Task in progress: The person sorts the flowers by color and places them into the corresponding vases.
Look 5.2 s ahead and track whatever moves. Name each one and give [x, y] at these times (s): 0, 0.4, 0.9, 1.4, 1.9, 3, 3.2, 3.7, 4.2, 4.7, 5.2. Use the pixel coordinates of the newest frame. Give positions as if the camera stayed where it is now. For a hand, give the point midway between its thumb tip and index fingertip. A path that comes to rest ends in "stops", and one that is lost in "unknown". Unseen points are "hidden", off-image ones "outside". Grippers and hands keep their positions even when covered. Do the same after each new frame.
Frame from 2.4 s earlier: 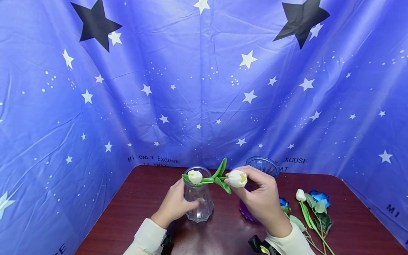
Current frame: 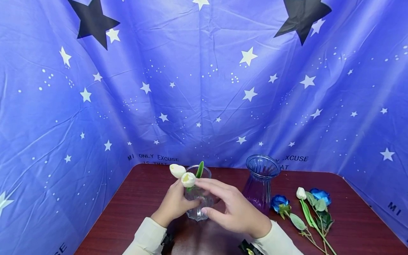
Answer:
white tulip: [191, 181] [178, 182] [182, 180] stops
right hand: [204, 197] [199, 204] [200, 203] [204, 201] [206, 201] [236, 202] [248, 195] [269, 180] [285, 170] [297, 167] [298, 172]

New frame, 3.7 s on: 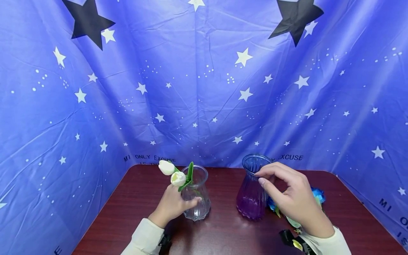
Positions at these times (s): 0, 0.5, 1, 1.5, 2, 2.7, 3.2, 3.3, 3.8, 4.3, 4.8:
white tulip: [300, 205] [300, 205] [300, 205] [300, 205] [300, 205] [300, 205] [300, 207] [300, 207] [296, 194] stops
right hand: [265, 179] [280, 169] [292, 165] [293, 170] [293, 180] [297, 190] [302, 196] [303, 196] [302, 199] [301, 202] [303, 203]

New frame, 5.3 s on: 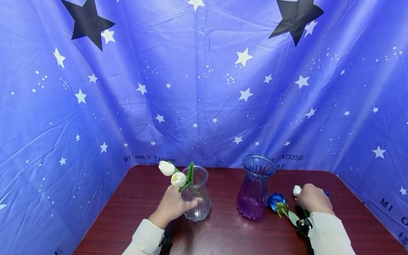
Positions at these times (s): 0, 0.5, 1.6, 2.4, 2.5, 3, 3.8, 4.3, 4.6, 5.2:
white tulip: [298, 193] [299, 190] [297, 170] [302, 162] [303, 162] [303, 165] [302, 170] [300, 171] [297, 175] [289, 173]
right hand: [306, 202] [310, 196] [305, 175] [308, 168] [308, 166] [309, 162] [312, 164] [313, 167] [311, 171] [312, 170]

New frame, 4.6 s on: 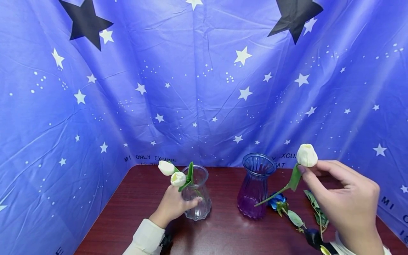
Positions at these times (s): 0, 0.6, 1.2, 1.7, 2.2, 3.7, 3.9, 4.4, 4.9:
white tulip: [297, 174] [289, 171] [282, 175] [279, 181] [272, 185] [238, 191] [235, 191] [227, 186] [215, 183]
right hand: [311, 169] [312, 169] [305, 178] [301, 186] [297, 193] [256, 201] [252, 199] [239, 191] [225, 182]

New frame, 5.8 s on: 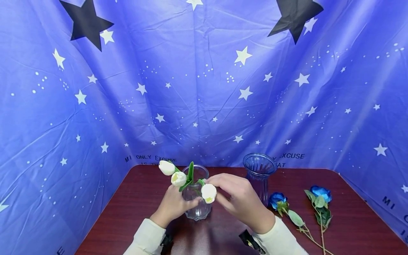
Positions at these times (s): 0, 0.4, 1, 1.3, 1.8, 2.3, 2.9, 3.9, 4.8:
white tulip: [206, 189] [204, 188] [204, 184] [203, 181] [202, 181] [206, 180] stops
left hand: [202, 193] [201, 192] [202, 193] [202, 192] [202, 192] [198, 196] [195, 227] [238, 207] [260, 188]
right hand: [212, 188] [210, 187] [211, 183] [210, 183] [212, 182] [223, 186] [238, 192] [286, 171] [287, 180]

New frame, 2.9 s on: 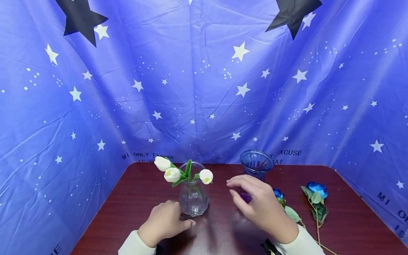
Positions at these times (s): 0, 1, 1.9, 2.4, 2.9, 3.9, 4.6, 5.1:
blue and purple glass vase: [254, 173] [254, 173] [253, 183] [255, 185] [256, 190] stops
left hand: [193, 224] [234, 204] [257, 185] [259, 184] [261, 189] stops
right hand: [235, 190] [282, 168] [283, 177] [281, 187] [284, 195] [285, 204] [290, 210] [292, 207]

